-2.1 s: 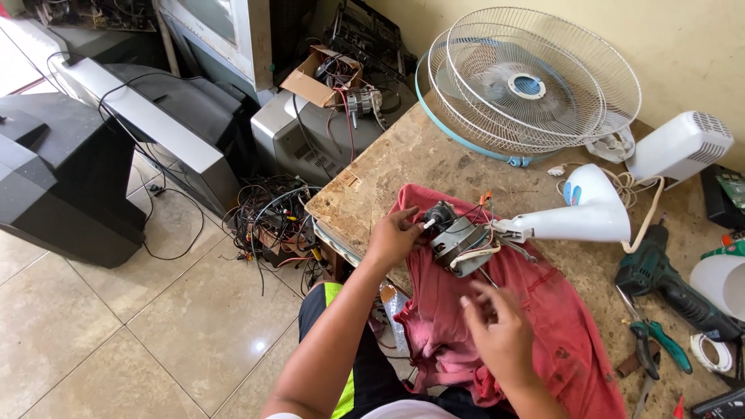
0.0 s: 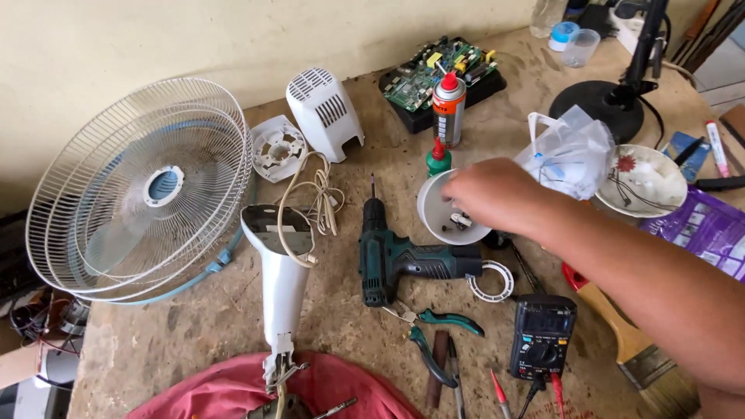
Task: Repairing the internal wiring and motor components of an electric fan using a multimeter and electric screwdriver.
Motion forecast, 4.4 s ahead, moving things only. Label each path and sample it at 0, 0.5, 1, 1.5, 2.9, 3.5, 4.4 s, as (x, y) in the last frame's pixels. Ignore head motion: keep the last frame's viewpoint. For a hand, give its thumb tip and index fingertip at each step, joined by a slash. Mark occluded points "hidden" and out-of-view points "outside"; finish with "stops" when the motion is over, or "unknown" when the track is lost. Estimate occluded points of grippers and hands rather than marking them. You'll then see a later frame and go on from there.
translucent white plastic cup: (452, 209) (449, 210) (429, 231) outside outside outside outside
right hand: (461, 206)/(457, 203) (462, 195)/(462, 177) (461, 183)/(463, 189) (379, 406)/(365, 396) outside outside outside

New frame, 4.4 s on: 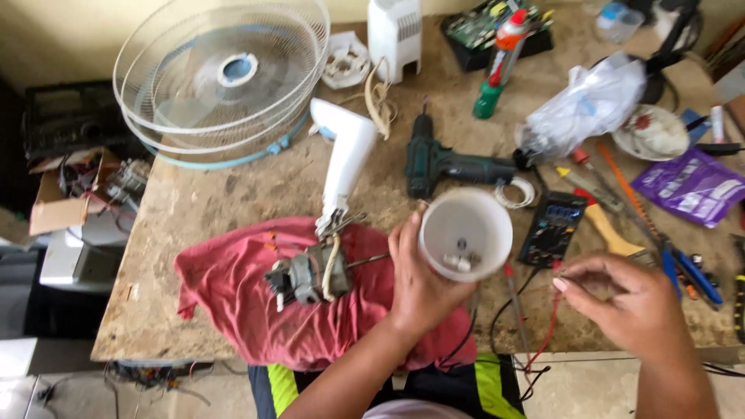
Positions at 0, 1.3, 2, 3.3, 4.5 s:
translucent white plastic cup: (466, 235) (525, 140) (492, 122) (471, 143) (471, 143)
teal cordless drill: (435, 163) (435, 163) (435, 163) (428, 168) outside
left hand: (480, 269)/(417, 216) (523, 168)/(501, 126) (509, 151)/(468, 103) (307, 347)/(308, 347) (306, 348)/(314, 345)
right hand: (561, 288)/(563, 276) (573, 290)/(574, 280) (585, 287)/(573, 270) (442, 170)/(435, 151) outside

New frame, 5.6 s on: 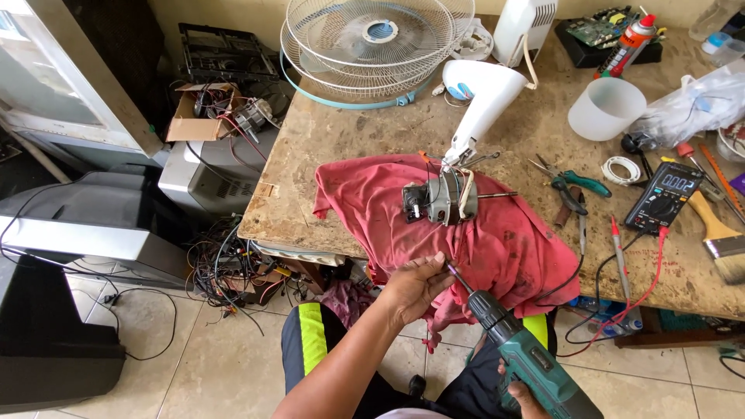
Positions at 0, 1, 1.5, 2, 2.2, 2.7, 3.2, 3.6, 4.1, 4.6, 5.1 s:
teal cordless drill: (532, 363) (561, 258) (564, 263) (566, 356) (516, 360) (478, 328) (466, 313) (466, 305) (460, 304) (459, 304) (445, 308)
small black capacitor with wires: hidden (414, 233) (414, 228) (409, 214) stops
left hand: (442, 259)/(447, 260) (413, 236)/(409, 223) (415, 235)/(409, 216) (416, 225)/(405, 203) (417, 223)/(405, 201) (419, 223)/(407, 200) (417, 223)/(407, 199) (419, 224)/(406, 200) (414, 221)/(408, 201) (414, 222)/(406, 199) (419, 220)/(405, 195)
right hand: (528, 366)/(512, 348) (559, 283)/(576, 248) (543, 287)/(573, 260) (532, 359)/(537, 342) (484, 373)/(502, 350) (454, 340)/(467, 317) (441, 323)/(455, 313) (440, 318)/(453, 305) (438, 316)/(445, 308) (436, 316)/(449, 299) (446, 327)/(455, 287)

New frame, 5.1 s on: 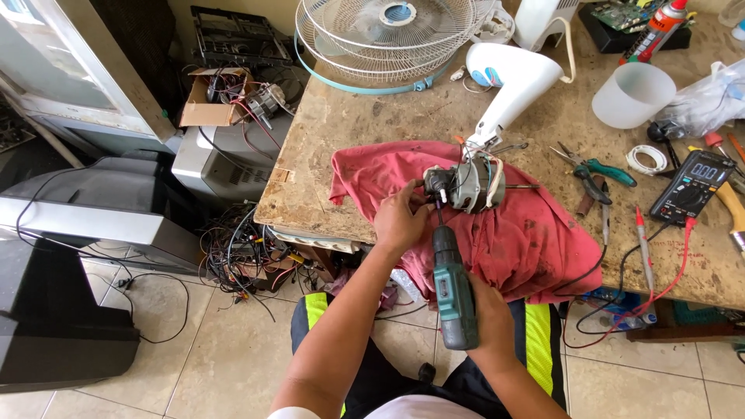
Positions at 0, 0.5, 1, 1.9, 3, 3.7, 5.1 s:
teal cordless drill: (454, 293) (486, 286) (516, 293) (533, 293) (590, 269) (553, 233) (570, 240)
clear plastic bag of parts: (710, 102) (710, 102) (710, 102) (710, 102) (710, 102) (710, 102) (742, 75)
small black capacitor with wires: (420, 198) (423, 197) (427, 195) (431, 193) (438, 192) (434, 192) hidden
left hand: (429, 206)/(415, 181) (434, 207)/(422, 180) (439, 204)/(429, 173) (441, 202)/(431, 177) (437, 200)/(434, 178) (439, 206)/(437, 175) (433, 214)/(423, 184)
right hand: (455, 312)/(464, 273) (463, 303)/(474, 288) (482, 307)/(502, 285) (502, 308)/(522, 286) (560, 285)/(584, 270) (559, 254)/(576, 221) outside

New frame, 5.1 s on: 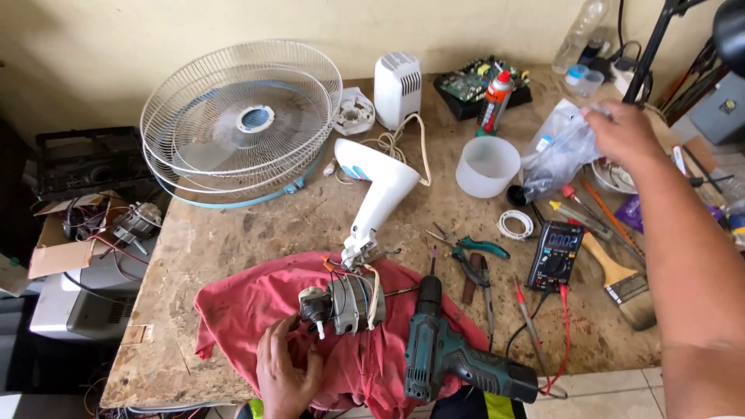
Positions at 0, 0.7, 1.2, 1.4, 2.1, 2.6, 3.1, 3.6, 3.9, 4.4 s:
clear plastic bag of parts: (562, 149) (567, 149) (463, 264) (449, 266) (471, 280) (475, 279) (491, 289) (507, 295) (488, 280) (482, 240)
small black capacitor: hidden hidden hidden hidden hidden hidden hidden hidden (518, 295) (539, 285)
left hand: (310, 351)/(292, 320) (416, 316)/(402, 309) (462, 252)/(452, 253) (427, 260)/(427, 261) (442, 300)/(430, 260) (440, 296)/(433, 266) (434, 277)/(423, 277) (488, 305)/(477, 270) (453, 288)/(461, 270) (457, 262)/(445, 230)
right hand: (584, 110)/(591, 112) (582, 91)/(584, 97) (459, 230)/(459, 226) (471, 258)/(471, 238) (510, 305)/(504, 301) (464, 282)/(457, 263) (493, 298)/(482, 298) (504, 305)/(493, 299) (536, 299)/(522, 289) (549, 299)/(546, 294)

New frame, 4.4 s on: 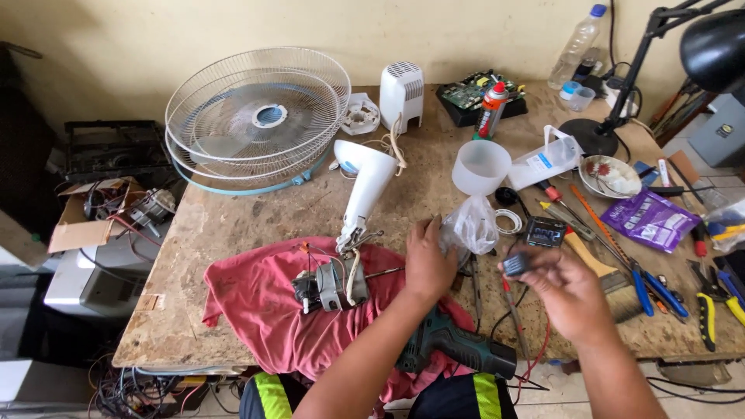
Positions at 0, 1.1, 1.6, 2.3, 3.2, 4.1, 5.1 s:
clear plastic bag of parts: (470, 227) (443, 227) stops
small black capacitor: (517, 264) (308, 331) (314, 324) (305, 323) hidden (305, 307) (308, 306)
small black capacitor with wires: hidden hidden hidden hidden (282, 315) (264, 313) (264, 313)
left hand: (447, 247)/(438, 217) (312, 338)/(295, 331) (323, 333)/(304, 332) (314, 330)/(294, 328) (297, 324)/(269, 318) (313, 308)/(305, 301) (319, 311)/(305, 299)
right hand: (525, 277)/(522, 271) (356, 324)/(345, 280) (361, 319)/(340, 261) (363, 311)/(343, 260) (364, 310)/(349, 257) (358, 310)/(349, 258) (357, 310)/(346, 258)

